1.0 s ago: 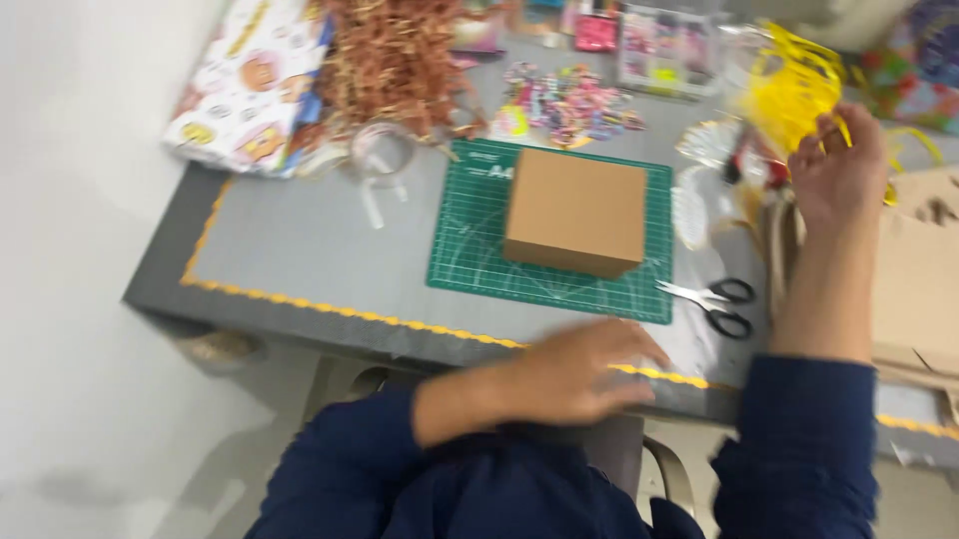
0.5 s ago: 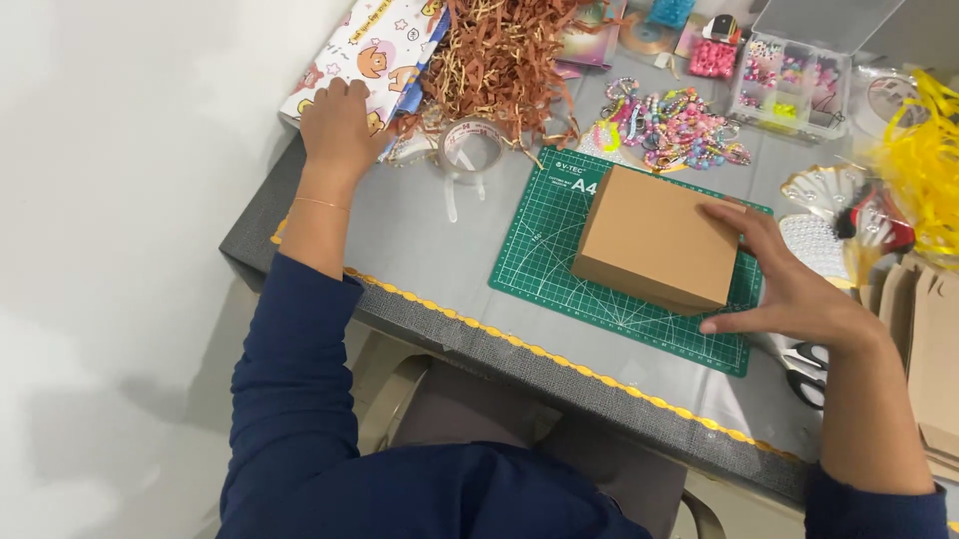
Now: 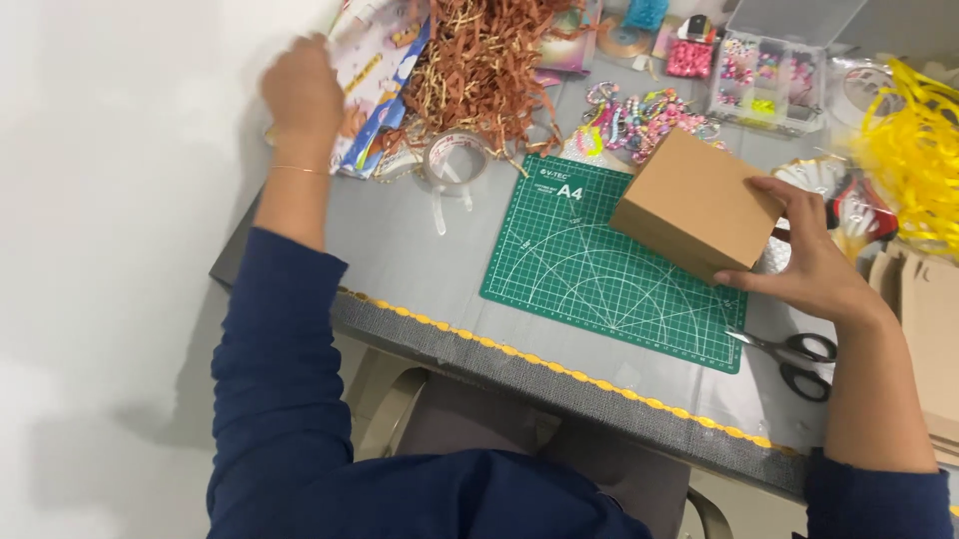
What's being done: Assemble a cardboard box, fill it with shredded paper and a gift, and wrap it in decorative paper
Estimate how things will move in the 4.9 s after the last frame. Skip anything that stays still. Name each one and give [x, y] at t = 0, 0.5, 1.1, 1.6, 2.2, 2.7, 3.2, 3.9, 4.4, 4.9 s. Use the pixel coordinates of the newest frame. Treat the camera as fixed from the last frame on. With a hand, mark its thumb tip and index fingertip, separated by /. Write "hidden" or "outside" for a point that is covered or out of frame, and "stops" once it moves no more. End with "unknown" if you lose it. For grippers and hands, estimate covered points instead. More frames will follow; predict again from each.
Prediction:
brown cardboard box: [698, 204] [745, 199] [788, 186] [788, 186] [788, 186] [788, 186] [788, 186] [788, 186] [878, 179] [789, 230]
white cartoon-print wrapping paper: [367, 72] [281, 66] [574, 155] [659, 285] [606, 295] [535, 263] [510, 224] [512, 237] [548, 242] [603, 248]
left hand: [324, 74]/[322, 54] outside/[156, 26] [388, 167]/[405, 157] [565, 332]/[576, 292] [573, 317]/[588, 291] [350, 216]/[354, 187] [304, 194]/[304, 167] [335, 151]/[347, 128] unknown
right hand: [725, 282]/[755, 182] [770, 275]/[808, 183] [697, 283]/[705, 202] [703, 340]/[706, 346] [658, 351]/[661, 362] [751, 345]/[760, 353] [722, 277]/[733, 292] [764, 280]/[824, 181] [865, 268]/outside [794, 355]/[899, 234]

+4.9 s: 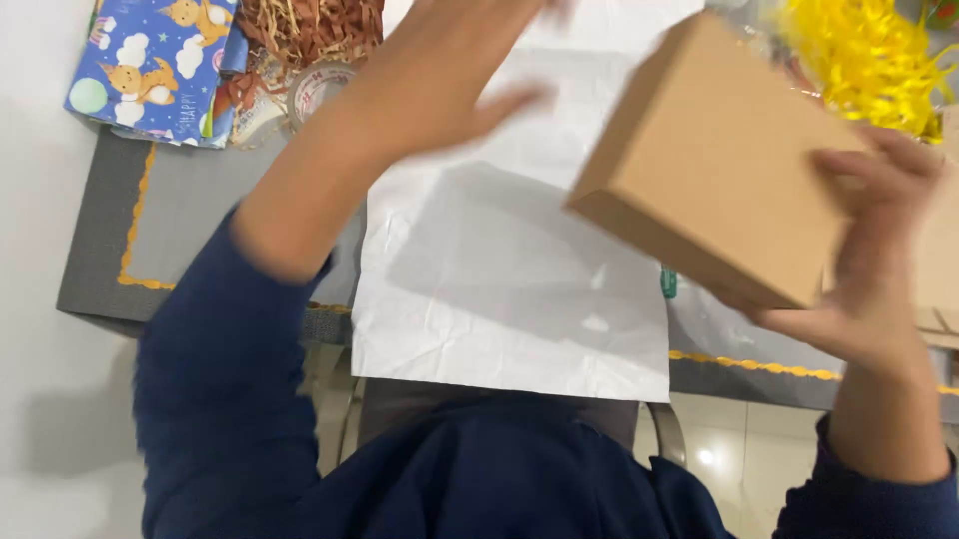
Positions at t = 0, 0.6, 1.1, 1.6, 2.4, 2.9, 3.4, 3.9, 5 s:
brown cardboard box: [716, 168] [539, 212] [541, 182] stops
white cartoon-print wrapping paper: [517, 217] [501, 229] [498, 128] [520, 126] [532, 116] [528, 118] [515, 124] [500, 121] [506, 129]
clear tape roll: [322, 94] [322, 94] [322, 94] [322, 94] [322, 94] [322, 94] [322, 94] [322, 94] [333, 112]
left hand: [544, 97]/[549, 36] [444, 339]/[454, 339] [459, 245]/[431, 251] [407, 226]/[405, 193] [555, 298]/[575, 250] [546, 272]/[569, 243] [367, 237]/[305, 188] [372, 228]/[350, 183] [324, 149]/[322, 140]
right hand: [725, 299]/[830, 159] [588, 300]/[581, 196] [581, 290]/[573, 264] [593, 250]/[592, 222] [636, 237]/[638, 210] [718, 234]/[733, 225] [558, 268]/[545, 264] [558, 267]/[545, 263] [542, 283]/[543, 257]

